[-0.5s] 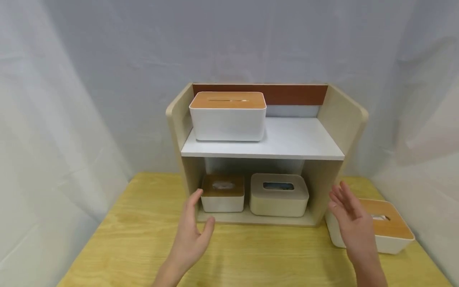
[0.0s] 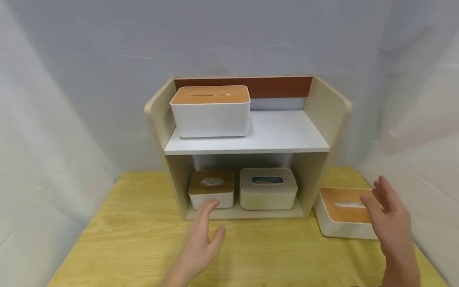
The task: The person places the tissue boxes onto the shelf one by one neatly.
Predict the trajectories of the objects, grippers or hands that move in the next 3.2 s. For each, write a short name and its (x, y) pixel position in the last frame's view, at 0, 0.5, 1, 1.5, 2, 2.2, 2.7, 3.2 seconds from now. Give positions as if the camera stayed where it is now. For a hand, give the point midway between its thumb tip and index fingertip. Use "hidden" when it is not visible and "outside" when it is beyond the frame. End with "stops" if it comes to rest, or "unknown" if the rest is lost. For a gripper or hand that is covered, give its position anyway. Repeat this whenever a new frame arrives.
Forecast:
white tissue box with wooden lid: (348, 212) (348, 212) (348, 212) (359, 213) (361, 216) (366, 219) (359, 223) (346, 223)
left hand: (217, 210) (276, 217) (307, 216) (317, 215) (322, 222) (324, 225) (312, 230) (296, 227)
right hand: (361, 184) (381, 193) (384, 207) (369, 211) (373, 216) (379, 220) (384, 225) (372, 223)

